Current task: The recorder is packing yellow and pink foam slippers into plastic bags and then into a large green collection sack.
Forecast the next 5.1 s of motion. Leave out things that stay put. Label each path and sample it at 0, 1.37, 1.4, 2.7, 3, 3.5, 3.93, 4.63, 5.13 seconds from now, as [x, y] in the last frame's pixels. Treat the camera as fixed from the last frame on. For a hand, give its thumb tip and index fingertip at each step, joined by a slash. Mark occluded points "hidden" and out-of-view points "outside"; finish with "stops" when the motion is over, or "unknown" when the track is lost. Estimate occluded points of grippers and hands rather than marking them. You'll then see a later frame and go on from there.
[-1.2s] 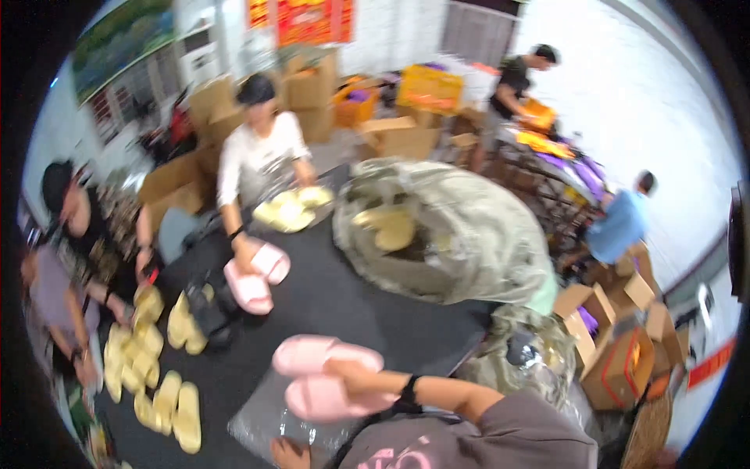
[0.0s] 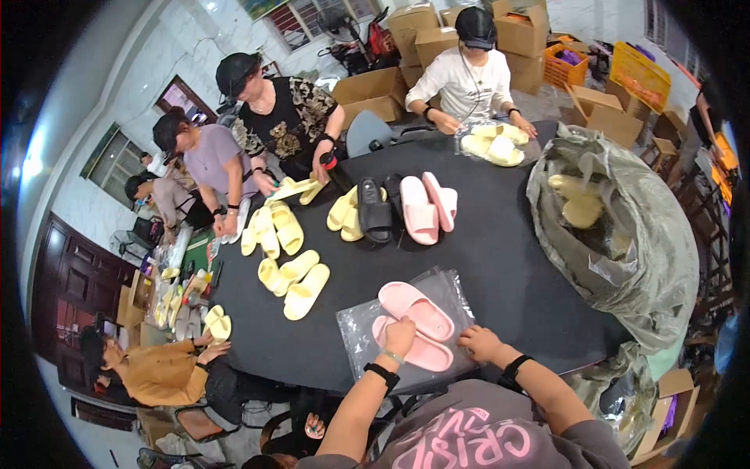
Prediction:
pair of pink foam slippers: [414, 326] [317, 250] stops
bagged pair of yellow slippers: hidden hidden hidden [514, 271] [448, 331] [453, 340] [487, 324] [534, 285] [534, 285]
bagged pair of grey slippers: hidden hidden hidden [474, 206] [405, 302] [402, 311] [402, 311] [399, 310] [405, 329]
left hand: [410, 329]/[407, 330] [417, 376]/[415, 345] [416, 376]/[413, 346] [423, 373]/[421, 343] [425, 374]/[418, 354] [389, 381]/[381, 370] [394, 378]/[382, 366] [374, 349]/[369, 348] [364, 367]/[358, 362]
right hand: [470, 356]/[459, 344] [583, 228]/[593, 207] [591, 223]/[601, 202] [548, 230]/[533, 215] [471, 299]/[454, 295] [490, 337]/[499, 309] [539, 288]/[540, 286] [439, 321]/[443, 308] [457, 293]/[447, 293]

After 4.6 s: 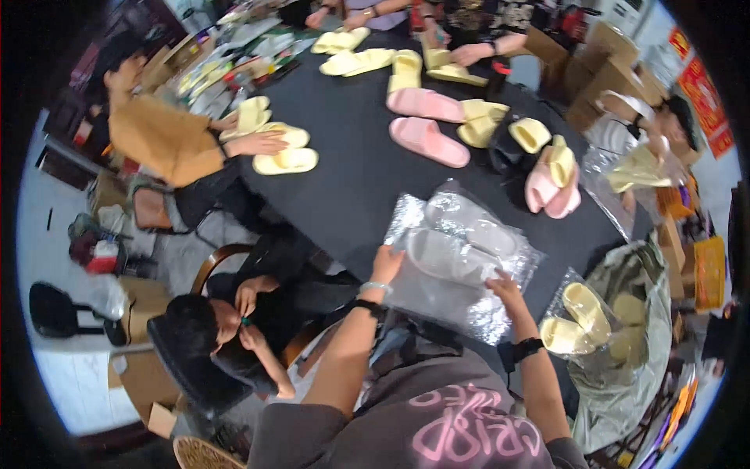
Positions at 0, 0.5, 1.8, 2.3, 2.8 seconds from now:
bagged pair of grey slippers: [462, 240] [472, 266] [466, 290] [461, 286] [449, 283]
left hand: [404, 253]/[397, 248] [398, 267]/[394, 258] [291, 346]/[292, 340] [396, 281]/[395, 271] [408, 263]/[401, 260]
right hand: [494, 281]/[498, 272] [548, 279]/[535, 269] [514, 319]/[507, 311] [475, 309]/[484, 280] [455, 294]/[450, 276]

